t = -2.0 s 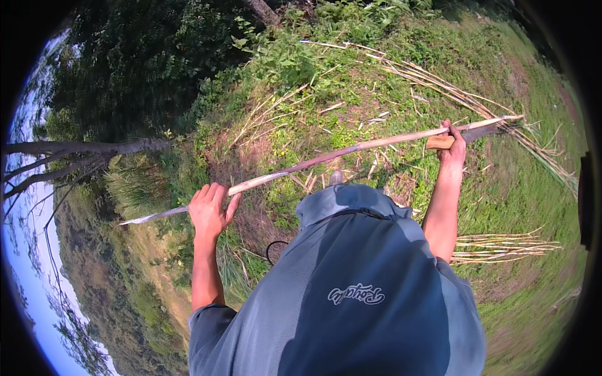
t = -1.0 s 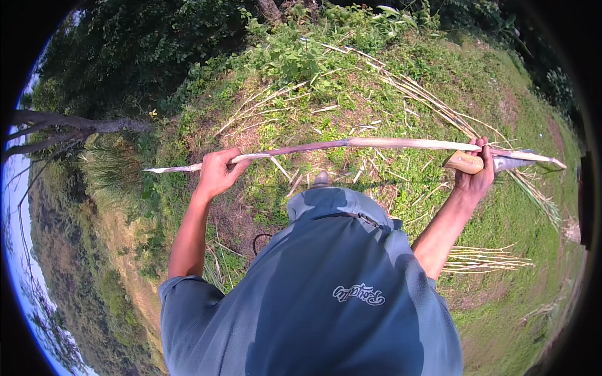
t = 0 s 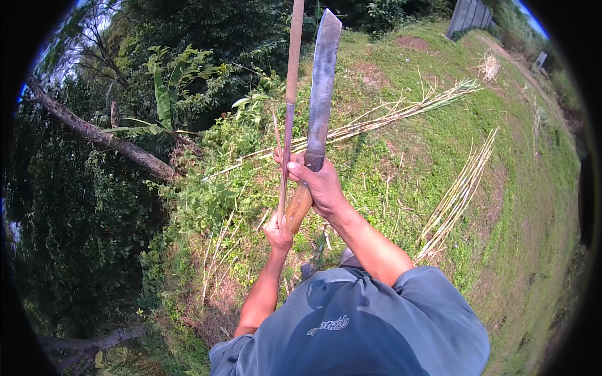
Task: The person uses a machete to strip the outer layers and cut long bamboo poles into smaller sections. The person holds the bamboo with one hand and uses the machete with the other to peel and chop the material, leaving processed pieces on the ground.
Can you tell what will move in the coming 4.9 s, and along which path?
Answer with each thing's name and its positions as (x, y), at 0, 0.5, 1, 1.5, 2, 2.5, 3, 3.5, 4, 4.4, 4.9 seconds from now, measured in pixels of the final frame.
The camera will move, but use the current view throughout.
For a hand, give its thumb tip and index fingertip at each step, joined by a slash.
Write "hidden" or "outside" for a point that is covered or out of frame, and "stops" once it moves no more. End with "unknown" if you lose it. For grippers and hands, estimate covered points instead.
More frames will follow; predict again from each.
long bamboo pole: (288, 132) (334, 117) (425, 241) (464, 325) (467, 349) outside outside outside outside outside outside
machete with wooden handle: (318, 122) (447, 207) (431, 369) (404, 370) outside outside outside outside outside outside outside
left hand: (285, 214)/(284, 210) (358, 164)/(354, 174) (446, 194)/(432, 206) (469, 329)/(458, 331) (504, 321)/(489, 329) outside unknown
right hand: (292, 163)/(288, 161) (415, 235)/(412, 235) (414, 360)/(412, 357) outside outside outside outside outside outside outside outside

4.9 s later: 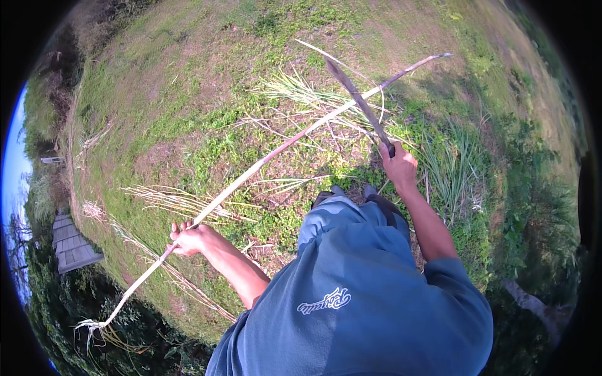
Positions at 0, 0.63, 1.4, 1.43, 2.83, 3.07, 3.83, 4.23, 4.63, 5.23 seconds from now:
long bamboo pole: (240, 180) (242, 185) (246, 212) (247, 215) (278, 212) (290, 222) (295, 211) (307, 225) (344, 189) (369, 131)
machete with wooden handle: (365, 108) (354, 148) (392, 133) (385, 133) (429, 123) (418, 113) (433, 112) (407, 80) (443, 63) (395, 100)
left hand: (171, 239)/(169, 238) (165, 259)/(175, 259) (137, 315)/(150, 315) (137, 318)/(150, 318) (159, 304)/(160, 305) (169, 309)/(170, 310) (187, 319)/(188, 319) (233, 309)/(231, 308) (280, 235)/(271, 235) (341, 181)/(341, 187)
right hand: (379, 147)/(392, 150) (393, 170)/(408, 167) (404, 154)/(414, 160) (402, 157)/(413, 163) (433, 142)/(442, 152) (432, 143)/(442, 149) (434, 125)/(446, 134) (398, 120)/(402, 127) (411, 90)/(413, 93) (434, 124)/(445, 119)

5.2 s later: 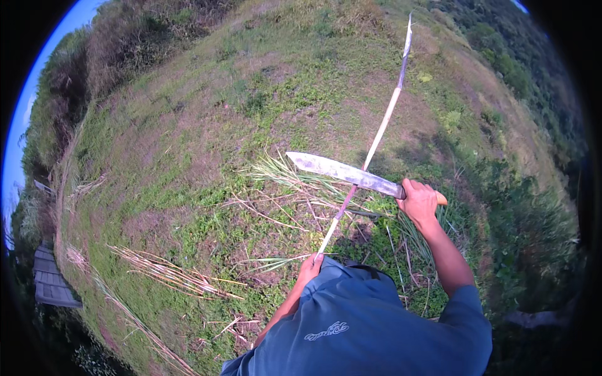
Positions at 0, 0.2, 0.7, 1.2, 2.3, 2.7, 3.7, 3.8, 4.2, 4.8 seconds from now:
long bamboo pole: (343, 209) (344, 210) (344, 219) (358, 218) (354, 214) (351, 215) (336, 222) (321, 224) (309, 279) (340, 254)
machete with wooden handle: (362, 179) (364, 193) (367, 196) (413, 112) (414, 112) (380, 164) (440, 134) (428, 139) (392, 143) (442, 60)
left hand: (321, 254)/(321, 260) (323, 257)/(322, 263) (324, 260)/(322, 274) (328, 271)/(327, 278) (327, 273)/(323, 286) (320, 271)/(324, 276) (319, 260)/(318, 261) (317, 246)/(317, 247) (337, 239)/(337, 234) (305, 307)/(301, 309)
right hand: (397, 193)/(406, 187) (407, 196)/(411, 189) (405, 200)/(411, 192) (433, 155)/(441, 152) (435, 151)/(444, 148) (420, 181)/(428, 178) (443, 167)/(448, 171) (424, 174)/(427, 182) (366, 161)/(365, 163) (424, 67)/(422, 70)

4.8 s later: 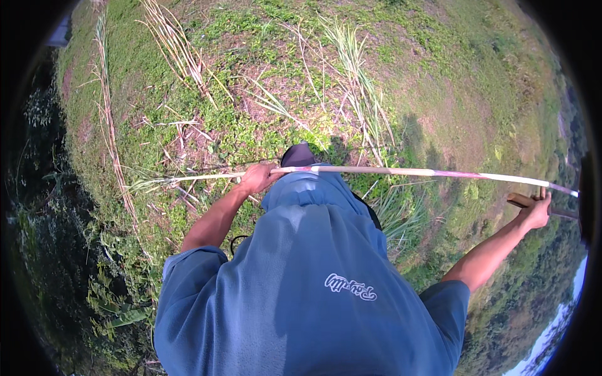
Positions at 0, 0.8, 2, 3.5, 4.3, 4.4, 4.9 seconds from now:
long bamboo pole: (357, 169) (401, 169) (369, 172) (359, 164) (377, 165) (369, 167) (374, 154)
machete with wooden handle: (555, 212) (432, 178) (403, 180) (378, 171) (419, 162) (374, 163) (394, 159)
left hand: (281, 175)/(275, 172) (373, 171)/(377, 164) (340, 177)/(323, 179) (333, 164)/(315, 169) (340, 160)/(322, 170) (340, 161)/(321, 171) (343, 152)/(321, 165)
right hand: (548, 194)/(544, 190) (437, 226)/(440, 231) (410, 213)/(413, 217) (391, 207)/(397, 209) (405, 202)/(412, 205) (391, 201)/(399, 203) (403, 198)/(409, 201)

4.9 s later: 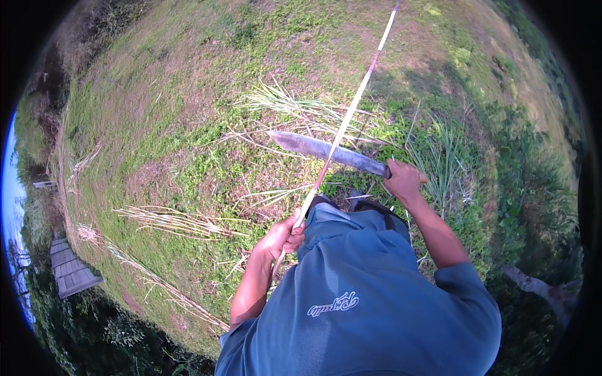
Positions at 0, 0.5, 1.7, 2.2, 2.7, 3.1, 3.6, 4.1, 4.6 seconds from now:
long bamboo pole: (318, 183) (325, 201) (329, 196) (310, 180) (307, 206) (316, 202) (313, 195) (319, 210) (315, 202)
machete with wooden handle: (346, 157) (370, 112) (387, 76) (382, 121) (425, 102) (333, 178) (338, 174) (347, 166) (340, 146)
left hand: (298, 209)/(295, 233) (308, 234)/(307, 247) (311, 236)/(309, 237) (295, 213)/(292, 202) (289, 237)/(285, 230) (309, 220)/(309, 229) (306, 218)/(306, 230) (309, 238)/(306, 251) (303, 234)/(293, 243)
right hand: (386, 169)/(393, 165) (402, 147)/(409, 146) (387, 100)/(397, 109) (410, 156)/(417, 154) (438, 132)/(443, 132) (374, 193)/(383, 191) (379, 185)/(386, 181) (383, 180)/(390, 176) (379, 173)/(386, 171)

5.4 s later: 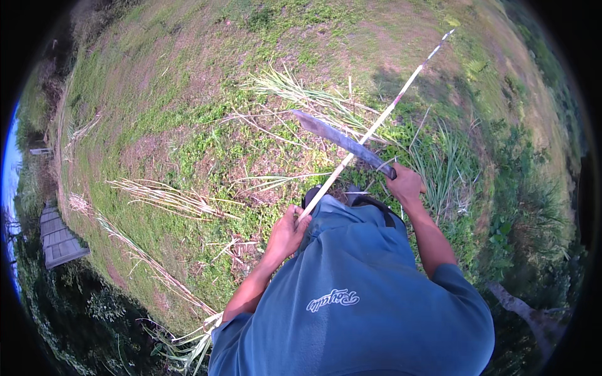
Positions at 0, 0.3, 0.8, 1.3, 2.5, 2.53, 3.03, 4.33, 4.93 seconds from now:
long bamboo pole: (325, 188) (323, 186) (325, 183) (317, 196) (312, 207) (312, 208) (319, 200) (315, 211) (326, 198)
machete with wooden handle: (356, 149) (346, 154) (413, 110) (402, 96) (413, 112) (425, 112) (346, 156) (379, 119) (311, 218)
left hand: (310, 218)/(303, 222) (301, 210)/(294, 224) (313, 207)/(307, 223) (296, 235)/(289, 233) (285, 236)/(279, 237) (285, 237)/(277, 239) (310, 218)/(298, 230) (296, 269)/(291, 264) (295, 253)/(293, 249)
right hand: (389, 171)/(395, 170) (383, 175)/(391, 174) (392, 132)/(395, 141) (380, 109)/(383, 109) (428, 153)/(432, 153) (433, 151)/(437, 151) (387, 188)/(394, 186) (403, 152)/(411, 149) (361, 207)/(367, 199)

